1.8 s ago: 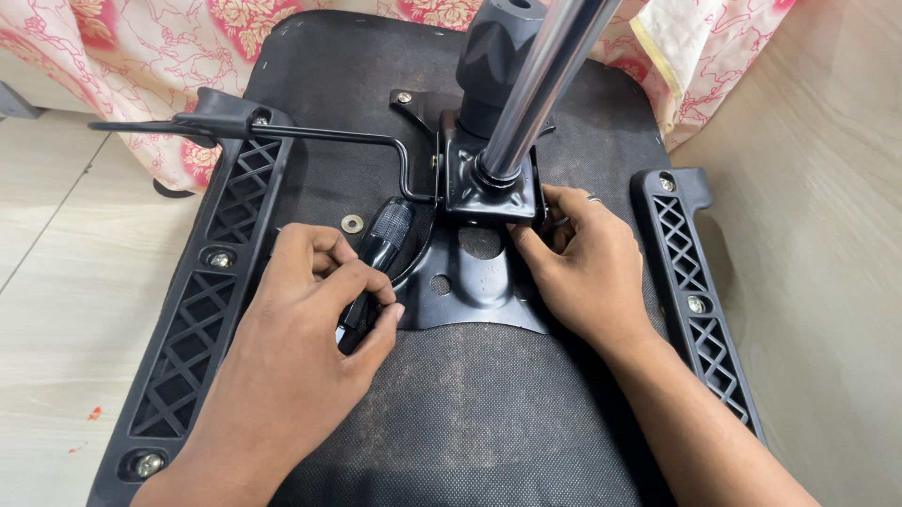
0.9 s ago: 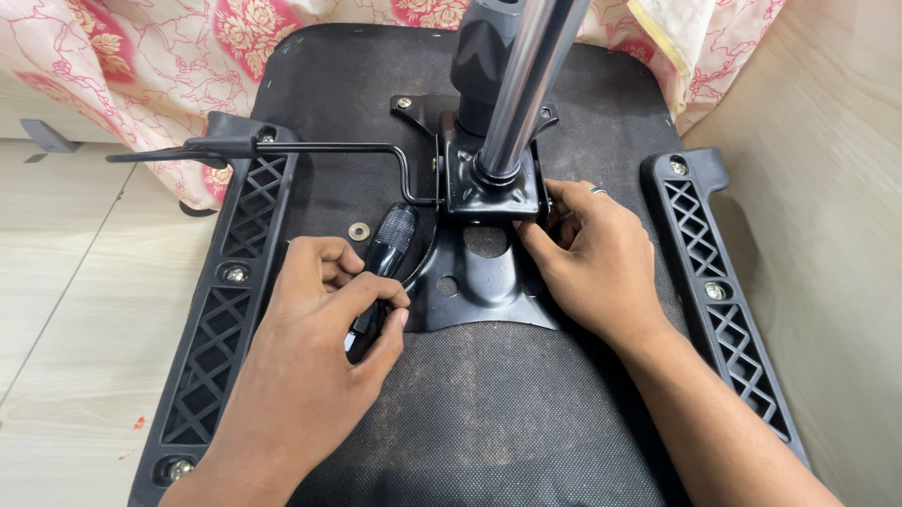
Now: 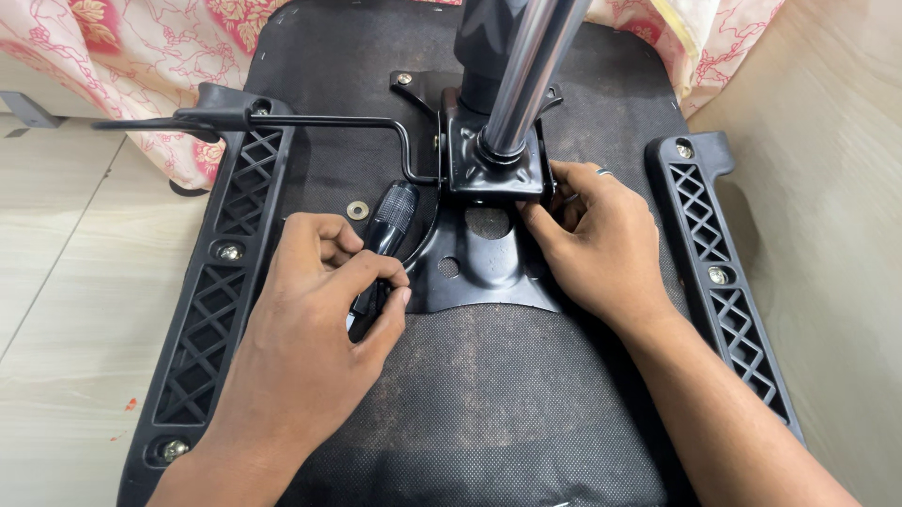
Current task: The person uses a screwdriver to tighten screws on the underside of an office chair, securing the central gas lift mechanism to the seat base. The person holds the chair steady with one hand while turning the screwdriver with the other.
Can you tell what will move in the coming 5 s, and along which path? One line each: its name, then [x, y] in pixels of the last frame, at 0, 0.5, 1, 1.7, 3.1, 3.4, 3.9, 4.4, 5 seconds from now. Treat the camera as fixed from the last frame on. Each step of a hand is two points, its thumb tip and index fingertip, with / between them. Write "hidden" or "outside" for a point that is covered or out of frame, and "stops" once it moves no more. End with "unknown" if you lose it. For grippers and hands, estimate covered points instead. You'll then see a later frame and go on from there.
left hand: [406, 299]/[393, 276] [406, 297]/[393, 277] [408, 300]/[393, 274] [406, 297]/[400, 274] [410, 299]/[402, 277] [415, 310]/[384, 273] [371, 287]/[362, 256] stops
right hand: [527, 206]/[542, 165] [526, 205]/[541, 166] [527, 205]/[542, 166] [525, 203]/[539, 166] [529, 203]/[544, 179] [540, 212]/[588, 157] [404, 317]/[394, 292] [401, 311]/[398, 289] [401, 308]/[403, 287]

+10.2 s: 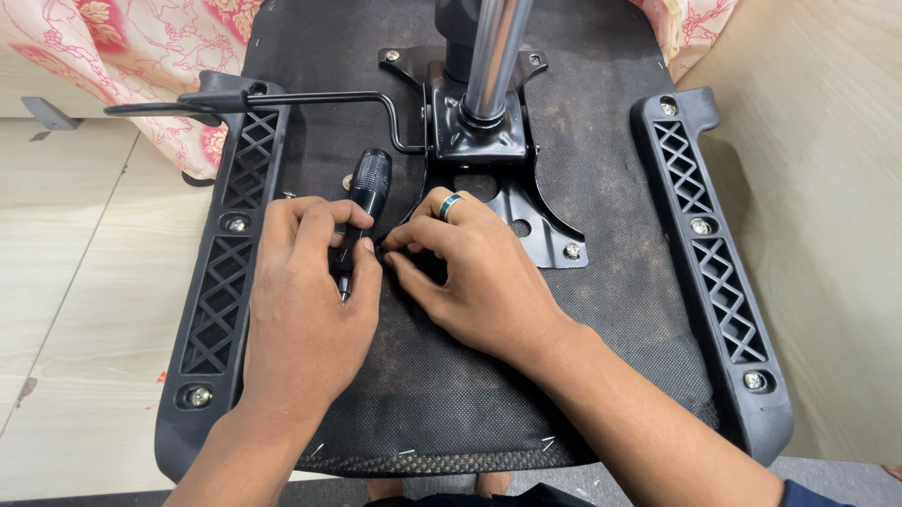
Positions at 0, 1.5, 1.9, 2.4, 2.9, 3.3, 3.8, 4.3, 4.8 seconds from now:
silver bolt: [289, 196] [289, 196] [289, 196] [289, 196] [289, 196] [289, 196] [285, 206] [280, 217] hidden
left hand: [367, 247]/[360, 219] [367, 245]/[359, 218] [368, 246]/[360, 218] [366, 248]/[359, 221] [364, 254]/[354, 227] [366, 263]/[357, 231] [304, 222]/[286, 187] [294, 225]/[284, 197] [286, 230]/[281, 210]

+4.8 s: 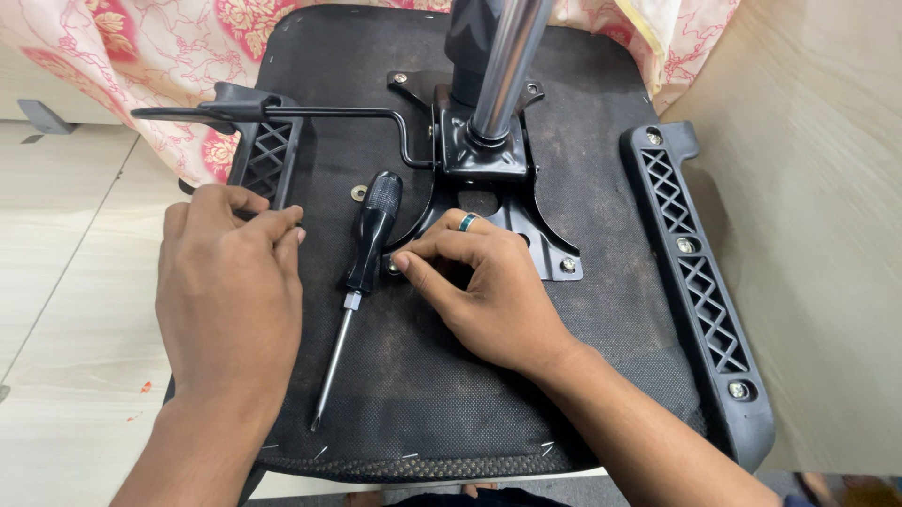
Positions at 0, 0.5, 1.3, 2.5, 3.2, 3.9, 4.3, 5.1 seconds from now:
silver bolt: hidden hidden [448, 231] [542, 109] [536, 72] [534, 74] [534, 79] hidden
left hand: [299, 233]/[294, 213] [327, 238]/[320, 232] [458, 249]/[437, 166] [524, 234]/[443, 119] [523, 231]/[446, 122] [524, 228]/[449, 124] stops
right hand: [399, 263]/[398, 262] [399, 262]/[399, 261] [465, 235]/[456, 222] [541, 113]/[541, 101] [537, 73]/[540, 68] [538, 69]/[543, 69] stops

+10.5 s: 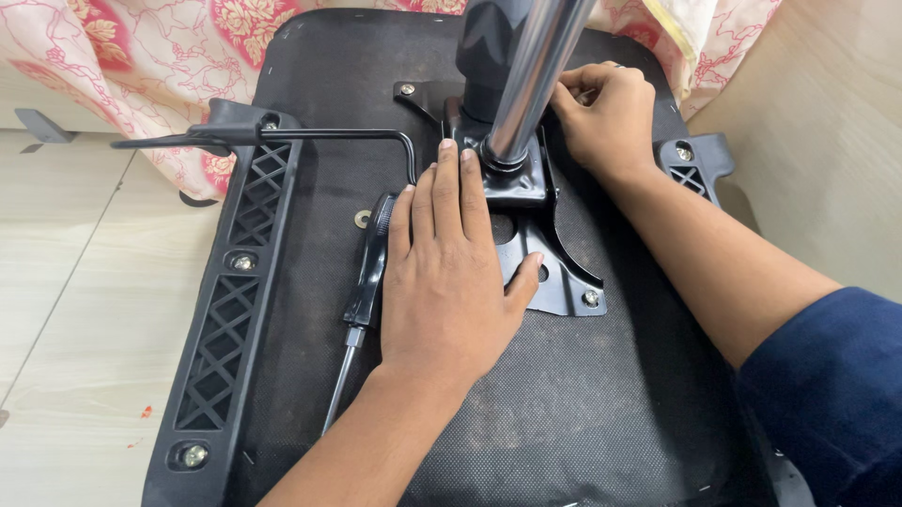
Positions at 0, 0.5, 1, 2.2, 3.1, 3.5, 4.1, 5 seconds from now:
black-handled screwdriver: [361, 308] [361, 308] [361, 308] [361, 308] [361, 308] [361, 308] [397, 315] [455, 325]
left hand: [545, 258]/[464, 146] [548, 251]/[461, 143] [562, 142]/[501, 77] [539, 128]/[505, 110] [542, 134]/[499, 115] [541, 131]/[498, 111] [416, 195]/[408, 166] [462, 215]/[453, 213]
right hand: [546, 80]/[557, 80] [550, 85]/[561, 82] [542, 85]/[551, 77] [534, 90]/[545, 85] [544, 94]/[531, 96] [552, 98]/[541, 106] [544, 133]/[568, 152] [527, 181]/[525, 184]

